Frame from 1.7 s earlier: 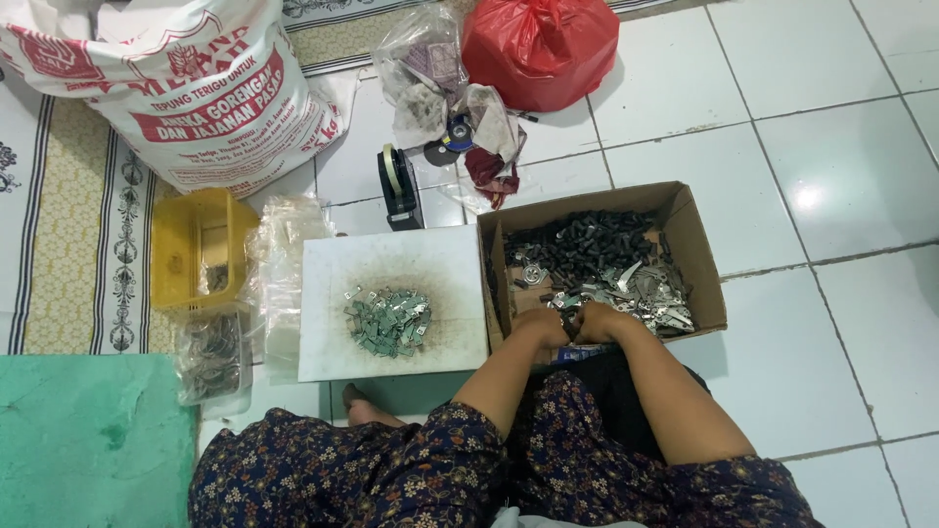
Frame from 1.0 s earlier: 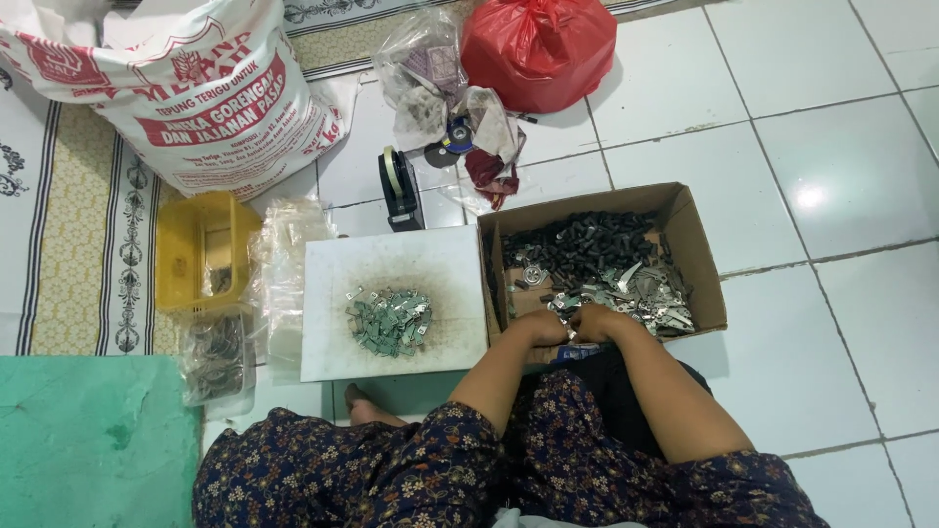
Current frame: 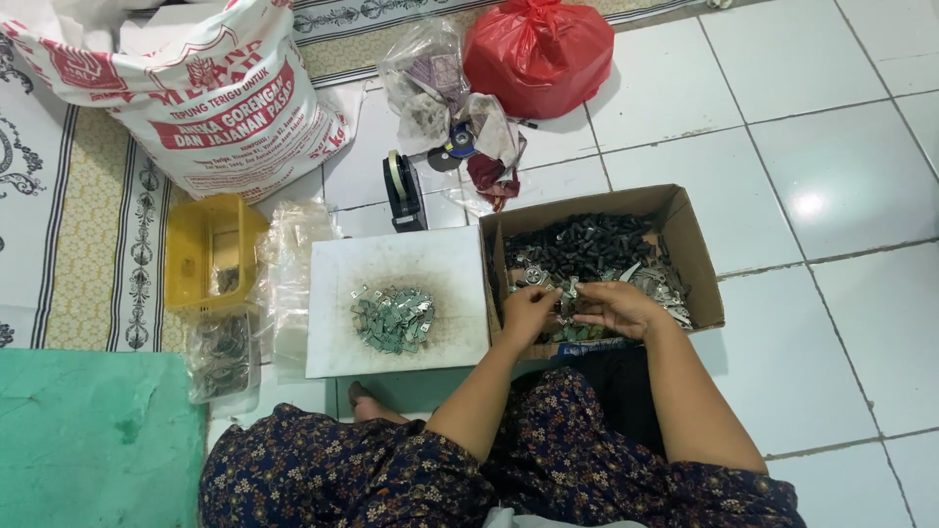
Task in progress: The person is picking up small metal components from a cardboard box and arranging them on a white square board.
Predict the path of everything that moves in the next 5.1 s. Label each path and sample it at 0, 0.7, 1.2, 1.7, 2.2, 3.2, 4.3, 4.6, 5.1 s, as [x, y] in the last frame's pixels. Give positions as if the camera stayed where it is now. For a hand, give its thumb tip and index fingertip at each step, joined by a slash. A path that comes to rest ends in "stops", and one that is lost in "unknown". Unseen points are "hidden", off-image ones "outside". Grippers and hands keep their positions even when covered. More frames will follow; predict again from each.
handful of small metal pieces: [568, 298] [563, 300] [571, 301] [571, 297] [568, 298] [398, 301] hidden hidden hidden
left hand: [557, 292]/[553, 302] [559, 297]/[544, 283] [562, 304]/[542, 284] [558, 289]/[555, 285] [568, 297]/[554, 285] [397, 312]/[389, 300] [521, 305]/[528, 293] [565, 321]/[563, 324] [563, 329]/[547, 325]
right hand: [580, 289]/[574, 289] [581, 295]/[574, 288] [595, 280]/[589, 277] [591, 280]/[580, 277] [580, 299]/[571, 278] [403, 303]/[399, 275] [578, 281]/[575, 273] [579, 324]/[584, 317] [571, 330]/[576, 327]

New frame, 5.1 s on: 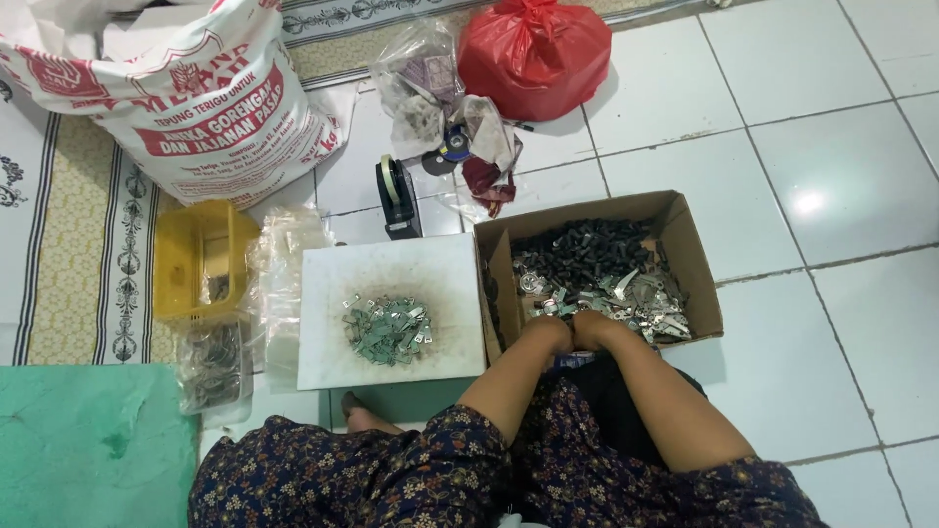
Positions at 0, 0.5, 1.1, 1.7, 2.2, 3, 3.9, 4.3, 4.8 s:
handful of small metal pieces: hidden hidden [565, 325] [561, 313] [559, 308] [556, 304] [544, 302] [546, 303] [562, 301]
left hand: [565, 342]/[550, 337] [561, 344]/[547, 339] [558, 331]/[544, 333] [556, 317]/[554, 304] [560, 318]/[552, 297] [540, 313]/[537, 295] [537, 318]/[534, 309] [541, 320]/[539, 314] [553, 305]/[550, 296]
right hand: [574, 342]/[579, 338] [570, 344]/[568, 341] [567, 345]/[563, 337] [571, 320]/[575, 311] [573, 308]/[576, 303] [584, 298]/[573, 289] [559, 321]/[556, 300] [559, 313]/[557, 305] [570, 301]/[575, 291]

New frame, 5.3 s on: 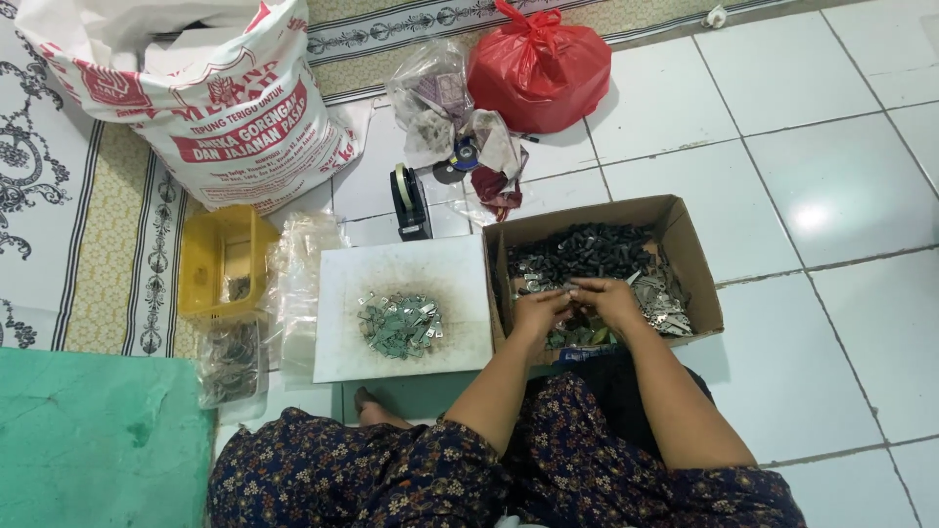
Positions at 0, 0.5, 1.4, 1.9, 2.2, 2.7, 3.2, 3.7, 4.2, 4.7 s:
handful of small metal pieces: [568, 296] [563, 297] [445, 318] [389, 321] hidden hidden hidden hidden hidden hidden
left hand: [569, 297]/[562, 294] [554, 291]/[554, 283] [430, 311]/[435, 305] [365, 309]/[371, 301] [392, 303]/[391, 290] [571, 327]/[573, 326] [534, 324]/[529, 303] [544, 323]/[540, 312] [552, 307]/[540, 308] [536, 310]/[538, 321]
right hand: [570, 296]/[574, 283] [572, 293]/[574, 283] [458, 301]/[458, 303] [400, 310]/[395, 298] [511, 285]/[507, 271] [587, 332]/[580, 328] [591, 314]/[583, 302] [574, 320]/[578, 322] [554, 324]/[563, 310] [564, 325]/[561, 317]

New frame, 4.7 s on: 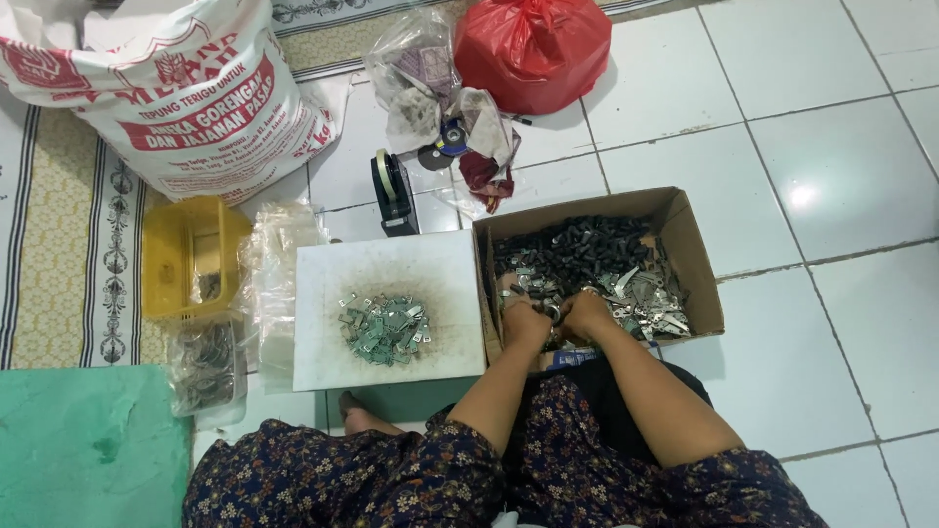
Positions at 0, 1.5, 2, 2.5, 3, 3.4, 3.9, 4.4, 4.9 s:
handful of small metal pieces: hidden [559, 335] [560, 333] [570, 309] [562, 316] [561, 317] [555, 312] [563, 317] [564, 316]
left hand: [536, 309]/[538, 322] [554, 355]/[540, 347] [547, 349]/[540, 350] [557, 316]/[556, 310] [554, 318]/[552, 308] [551, 319]/[546, 306] [559, 319]/[540, 296] [557, 324]/[532, 290] [548, 314]/[536, 292]
right hand: [564, 326]/[561, 317] [559, 353]/[562, 345] [559, 361]/[564, 346] [573, 318]/[575, 303] [571, 312]/[570, 294] [577, 298]/[572, 296] [564, 319]/[563, 306] [577, 292]/[575, 297] [588, 308]/[579, 298]

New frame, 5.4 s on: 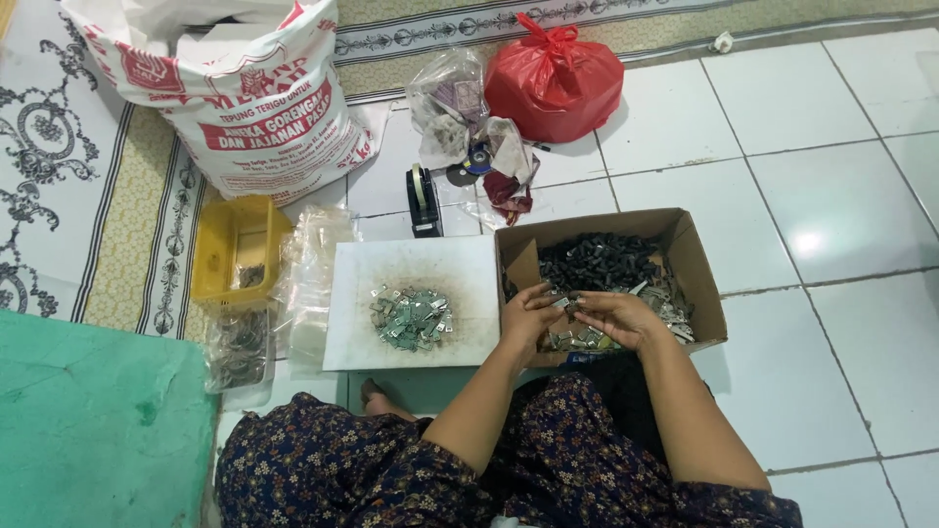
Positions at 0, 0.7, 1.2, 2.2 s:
handful of small metal pieces: [565, 305] [412, 303] [391, 311] hidden
left hand: [560, 310]/[546, 288] [402, 306]/[393, 285] [370, 306]/[366, 284] [559, 331]/[562, 332]
right hand: [583, 302]/[580, 294] [424, 298]/[422, 286] [405, 299]/[393, 289] [593, 330]/[589, 322]

